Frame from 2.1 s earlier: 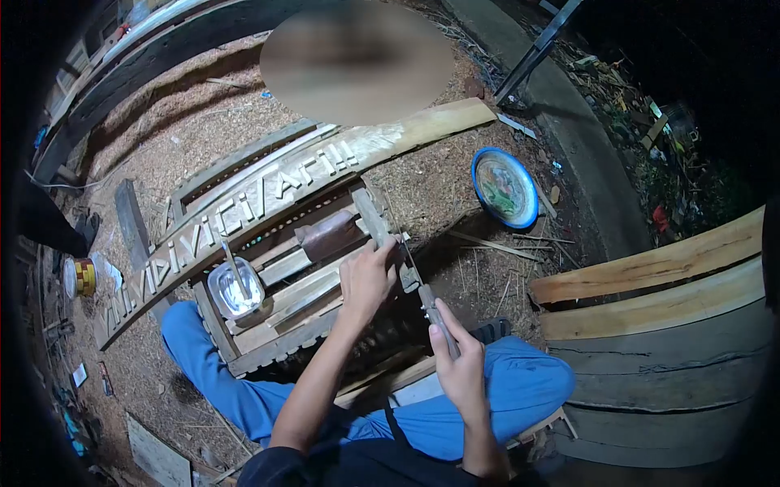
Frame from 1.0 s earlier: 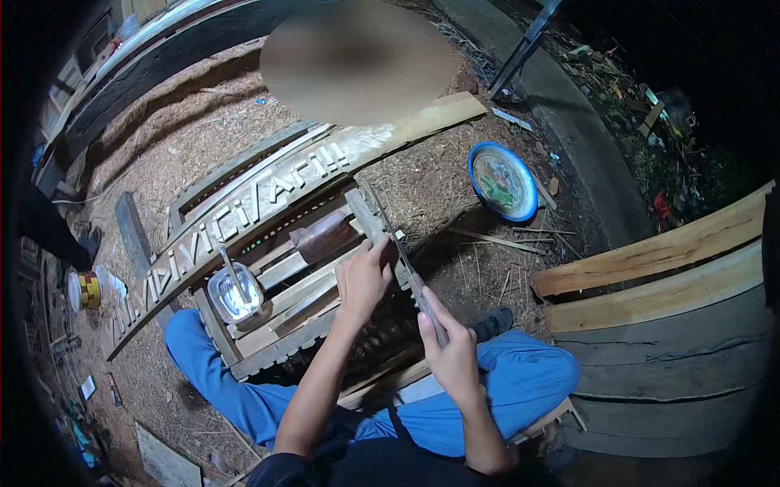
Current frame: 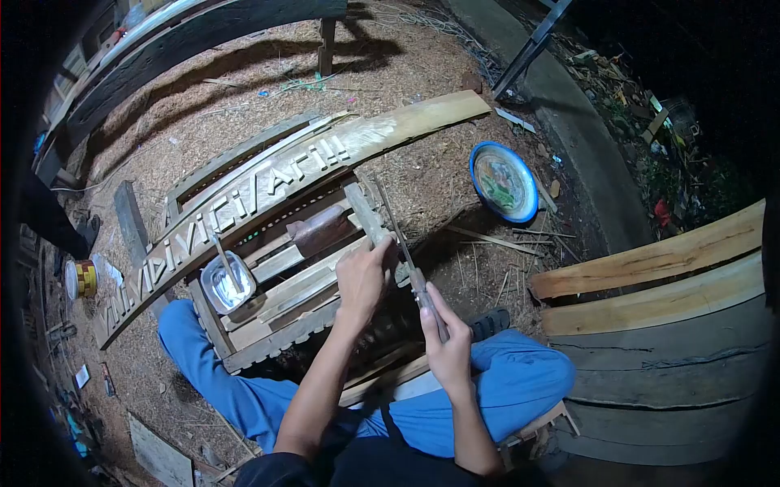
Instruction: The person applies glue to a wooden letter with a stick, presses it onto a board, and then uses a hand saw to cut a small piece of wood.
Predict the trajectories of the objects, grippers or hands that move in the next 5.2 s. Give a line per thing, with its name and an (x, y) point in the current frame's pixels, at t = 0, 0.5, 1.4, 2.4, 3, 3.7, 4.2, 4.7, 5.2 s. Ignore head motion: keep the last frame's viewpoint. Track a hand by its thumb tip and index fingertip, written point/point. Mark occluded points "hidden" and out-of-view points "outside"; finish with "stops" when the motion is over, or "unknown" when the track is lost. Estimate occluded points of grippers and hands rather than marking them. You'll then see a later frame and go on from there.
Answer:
hand saw with wooden handle: (412, 270) (419, 276) (421, 281) (414, 266) (413, 263) (417, 269) (405, 255) (397, 242) (409, 253)
right hand: (426, 310)/(431, 285) (435, 312)/(438, 289) (434, 317)/(439, 293) (428, 300)/(432, 276) (427, 298)/(431, 276) (436, 298)/(439, 279) (421, 282)/(426, 262) (407, 265)/(415, 244) (425, 278)/(428, 260)

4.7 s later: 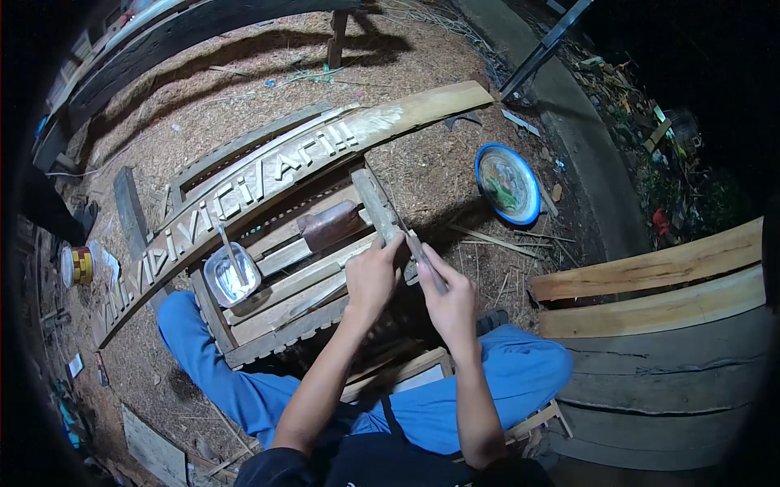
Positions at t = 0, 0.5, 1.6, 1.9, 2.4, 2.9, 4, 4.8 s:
hand saw with wooden handle: (411, 240) (422, 251) (413, 241) (408, 234) (410, 235) (409, 234) (415, 234) (435, 271)
right hand: (421, 263)/(428, 242) (439, 277)/(441, 258) (426, 268)/(429, 248) (418, 257)/(423, 238) (422, 255)/(425, 236) (421, 253)/(424, 235) (428, 257)/(428, 242) (450, 296)/(452, 277)

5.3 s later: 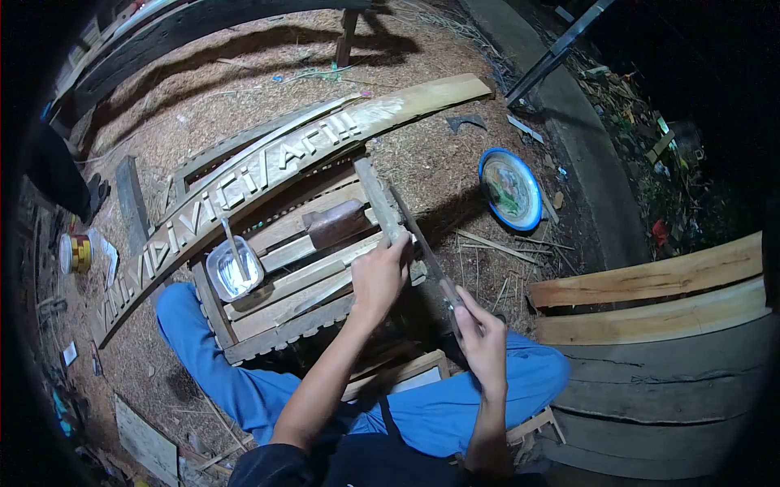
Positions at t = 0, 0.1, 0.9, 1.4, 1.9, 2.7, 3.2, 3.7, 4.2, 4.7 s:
hand saw with wooden handle: (442, 278) (430, 254) (444, 284) (448, 285) (439, 273) (435, 265) (436, 269) (437, 270) (434, 267) (432, 262)
right hand: (459, 305)/(459, 285) (446, 278)/(448, 257) (459, 314)/(460, 296) (462, 314)/(464, 295) (455, 300)/(458, 281) (451, 300)/(468, 276) (451, 304)/(456, 284) (456, 302)/(458, 289) (450, 294)/(453, 278) (448, 291)/(452, 276)

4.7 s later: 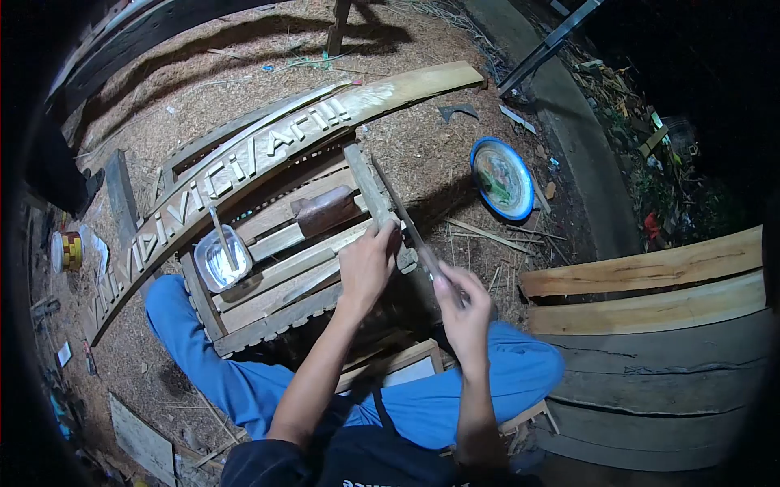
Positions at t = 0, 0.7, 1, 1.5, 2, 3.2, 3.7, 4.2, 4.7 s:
hand saw with wooden handle: (423, 248) (427, 255) (419, 233) (412, 226) (413, 223) (427, 251) (414, 230) stops
right hand: (440, 278)/(444, 264) (447, 290)/(450, 275) (436, 260)/(439, 248) (427, 253)/(430, 239) (429, 247)/(431, 235) (446, 278)/(451, 266) (431, 257)/(435, 246) (429, 247)/(432, 237) (433, 254)/(437, 242)

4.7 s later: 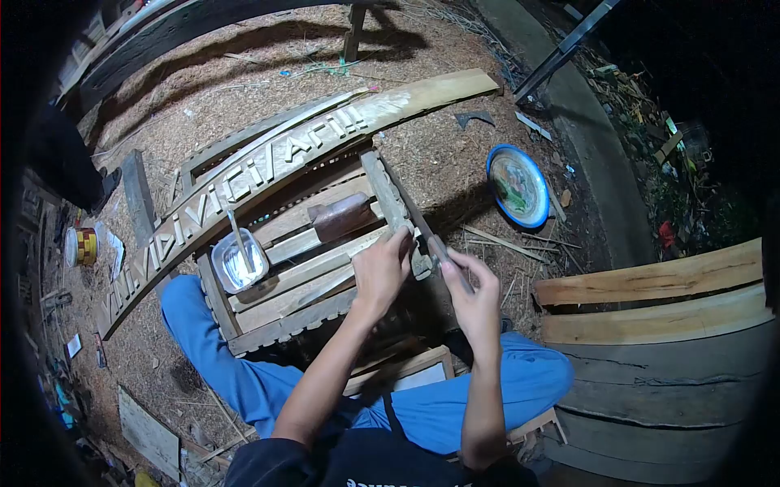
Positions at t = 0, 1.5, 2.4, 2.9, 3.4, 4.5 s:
hand saw with wooden handle: (431, 239) (455, 280) (449, 262) (450, 262) (442, 248) (442, 255)
right hand: (446, 262)/(451, 250) (473, 308)/(475, 294) (465, 291)/(468, 277) (464, 287)/(469, 275) (456, 275)/(462, 261) (457, 281)/(460, 263)

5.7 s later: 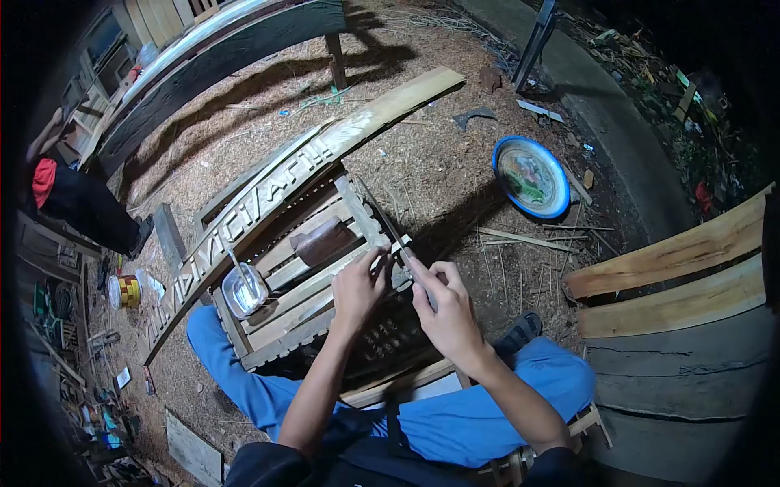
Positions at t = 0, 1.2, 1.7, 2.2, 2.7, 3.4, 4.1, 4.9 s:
hand saw with wooden handle: (403, 248) (420, 257) (406, 256) (409, 263) (402, 248) (402, 248) (404, 250) (398, 243)
right hand: (417, 284)/(414, 254) (446, 308)/(450, 276) (417, 305)/(417, 276) (416, 312)/(415, 278) (417, 293)/(419, 265) (425, 302)/(428, 265) (427, 291)/(426, 265) (420, 280)/(419, 258)

